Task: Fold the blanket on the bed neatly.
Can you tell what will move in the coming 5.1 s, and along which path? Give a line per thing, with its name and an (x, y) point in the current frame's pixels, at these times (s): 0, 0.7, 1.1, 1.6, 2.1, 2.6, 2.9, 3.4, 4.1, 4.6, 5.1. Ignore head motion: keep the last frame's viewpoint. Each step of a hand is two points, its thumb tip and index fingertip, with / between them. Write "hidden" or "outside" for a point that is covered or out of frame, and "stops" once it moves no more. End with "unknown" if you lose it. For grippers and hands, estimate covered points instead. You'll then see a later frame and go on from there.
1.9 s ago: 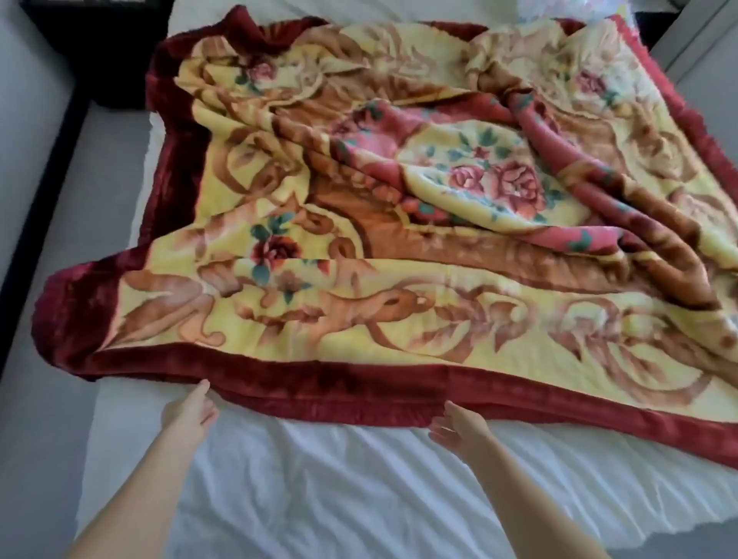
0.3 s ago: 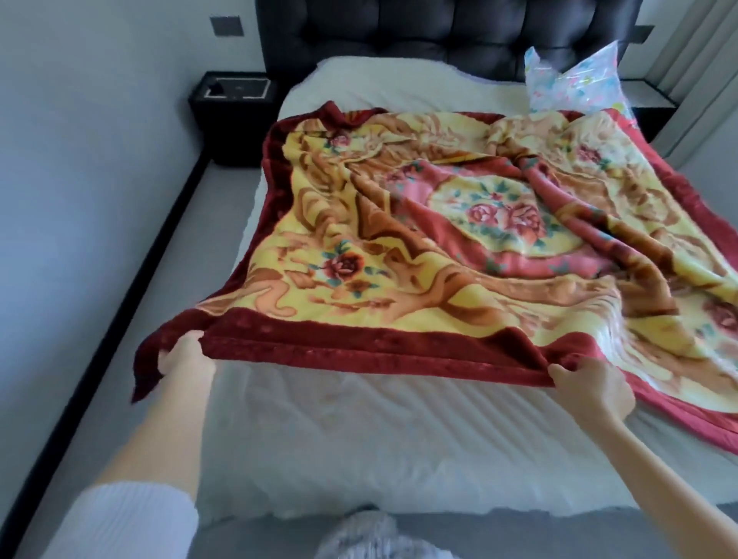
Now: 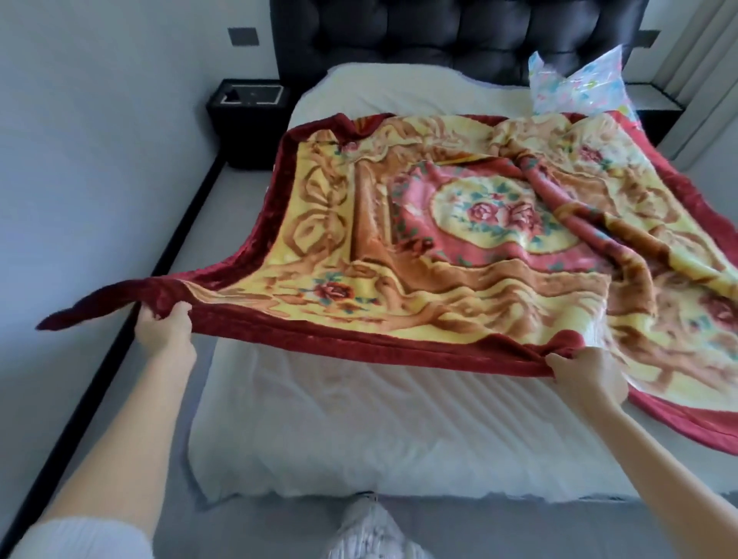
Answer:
red and yellow floral blanket: (473, 242) (431, 198) (417, 193) (419, 203) (417, 200) (425, 217) (429, 251) (429, 261) (391, 255) (366, 236) (369, 243)
left hand: (190, 305)/(163, 293) (261, 167)/(236, 170) (281, 130)/(268, 139) (277, 259)/(262, 274) (271, 253)/(262, 266) (242, 293)/(231, 311) (228, 349)/(216, 368) (252, 299)/(254, 299) (302, 250)/(309, 246) (270, 229)/(267, 229) (284, 231)/(284, 229)
right hand: (553, 362)/(560, 379) (500, 165)/(505, 180) (471, 123)/(478, 126) (447, 259)/(451, 276) (464, 264)/(472, 270) (495, 296)/(504, 302) (516, 346)/(529, 349) (457, 290)/(462, 295) (452, 259)/(451, 262) (431, 216)/(429, 216) (442, 227)/(442, 223)

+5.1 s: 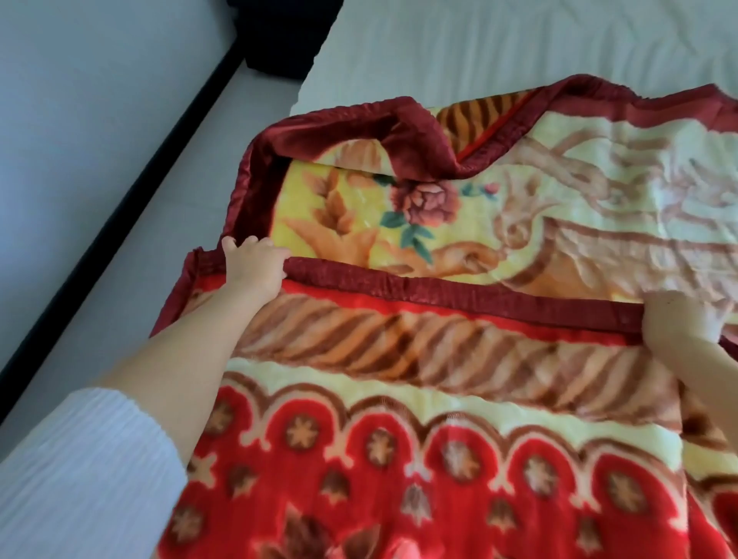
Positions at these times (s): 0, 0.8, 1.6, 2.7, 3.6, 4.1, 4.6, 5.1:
red and yellow floral blanket: (473, 328) (518, 274) (484, 413) outside (646, 375) (646, 375) (646, 375) hidden
left hand: (285, 265)/(287, 256) (442, 185)/(438, 164) (261, 272)/(289, 285) outside outside unknown
right hand: (664, 330)/(657, 313) (496, 305)/(510, 263) (641, 283)/(629, 257) outside outside unknown

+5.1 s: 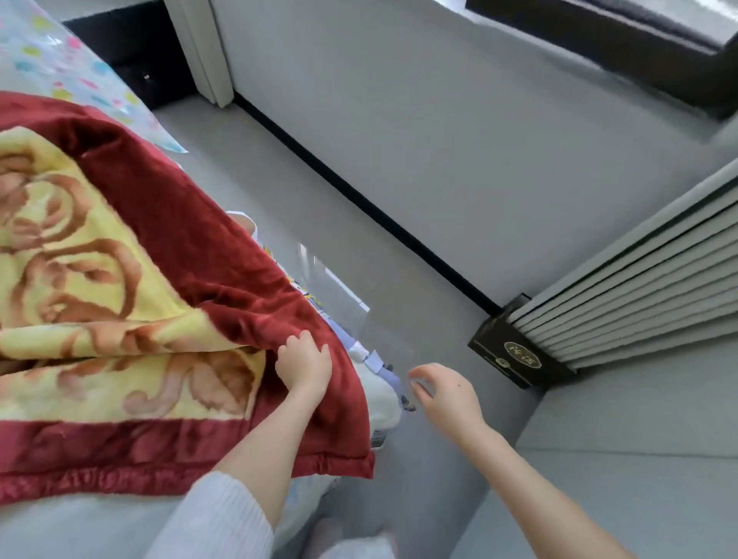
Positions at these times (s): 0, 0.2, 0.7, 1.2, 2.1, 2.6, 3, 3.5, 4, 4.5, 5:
red and yellow floral blanket: (138, 311) (146, 289) (74, 269) (88, 318) (67, 224) outside outside outside (45, 285) (22, 260) outside
left hand: (323, 342)/(309, 343) (331, 319)/(308, 322) (241, 294)/(233, 304) (259, 424)/(262, 458) (205, 254)/(199, 258) (64, 63)/(61, 63) (9, 96)/(31, 116) (93, 351)/(100, 377) (91, 357)/(97, 369) (124, 355)/(129, 368) (77, 325)/(101, 342)
right hand: (416, 378)/(408, 371) (411, 320)/(402, 319) (335, 240)/(326, 243) (302, 264)/(270, 276) (312, 198)/(291, 202) (124, 6)/(105, 51) (132, 71)/(119, 79) (231, 207)/(246, 208) (261, 245)/(293, 260) (279, 175)/(276, 169) (150, 179)/(161, 183)

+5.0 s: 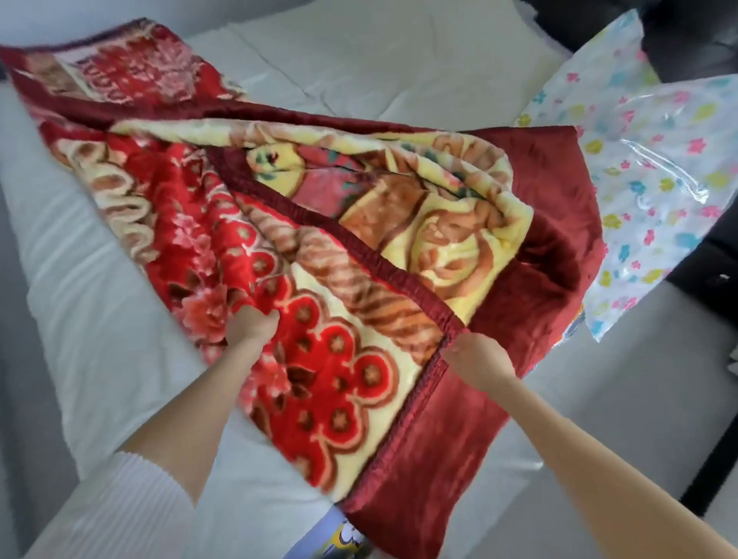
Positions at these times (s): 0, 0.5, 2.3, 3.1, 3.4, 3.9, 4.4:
red and yellow floral blanket: (306, 225) (326, 195) hidden (260, 164) (262, 209) (265, 253) (287, 291)
left hand: (276, 310)/(267, 327) (320, 210)/(318, 230) unknown
right hand: (446, 348)/(451, 357) (383, 252)/(396, 243) unknown

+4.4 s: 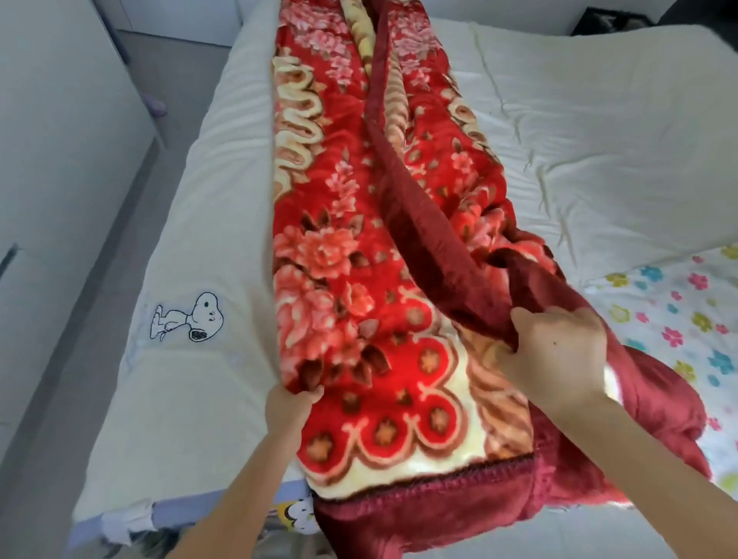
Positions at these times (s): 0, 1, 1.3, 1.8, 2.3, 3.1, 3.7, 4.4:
red and yellow floral blanket: (404, 254) (426, 272) (411, 268) (415, 299) (432, 343) (418, 323) (428, 229) (396, 164)
left hand: (325, 391)/(310, 390) (346, 257)/(340, 257) (309, 294)/(290, 281) (297, 467)/(290, 486) (337, 547)/(332, 529) (321, 542)/(301, 542) (351, 267)/(349, 281) (340, 167)/(324, 169)
right hand: (507, 342)/(531, 351) (365, 393)/(403, 360) (367, 425)/(387, 396) (312, 553)/(355, 523) (341, 552)/(382, 494) outside (559, 275)/(572, 298) (477, 167)/(493, 172)

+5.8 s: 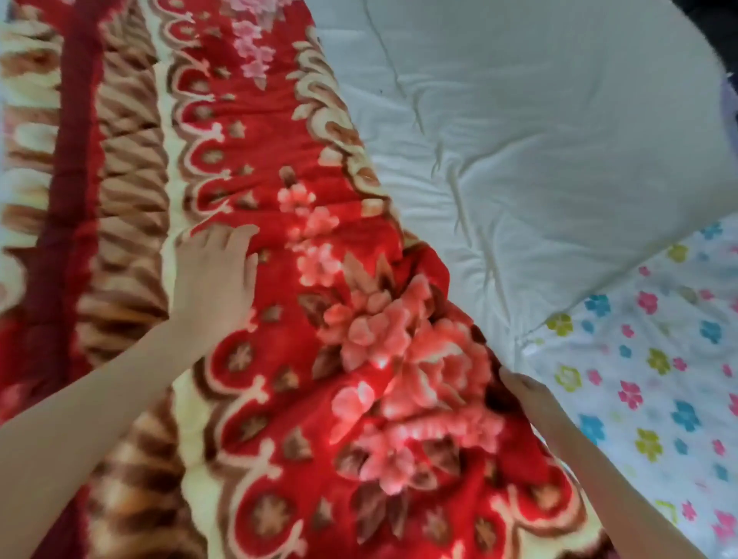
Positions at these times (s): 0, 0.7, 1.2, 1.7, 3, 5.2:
red and yellow floral blanket: (265, 277) (352, 302) (360, 258) (349, 248) (374, 504) outside
left hand: (246, 251)/(244, 235) (409, 238)/(418, 232) unknown
right hand: (496, 369)/(490, 387) (530, 404)/(538, 384) (456, 337)/(466, 340) (479, 336)/(480, 345) outside outside

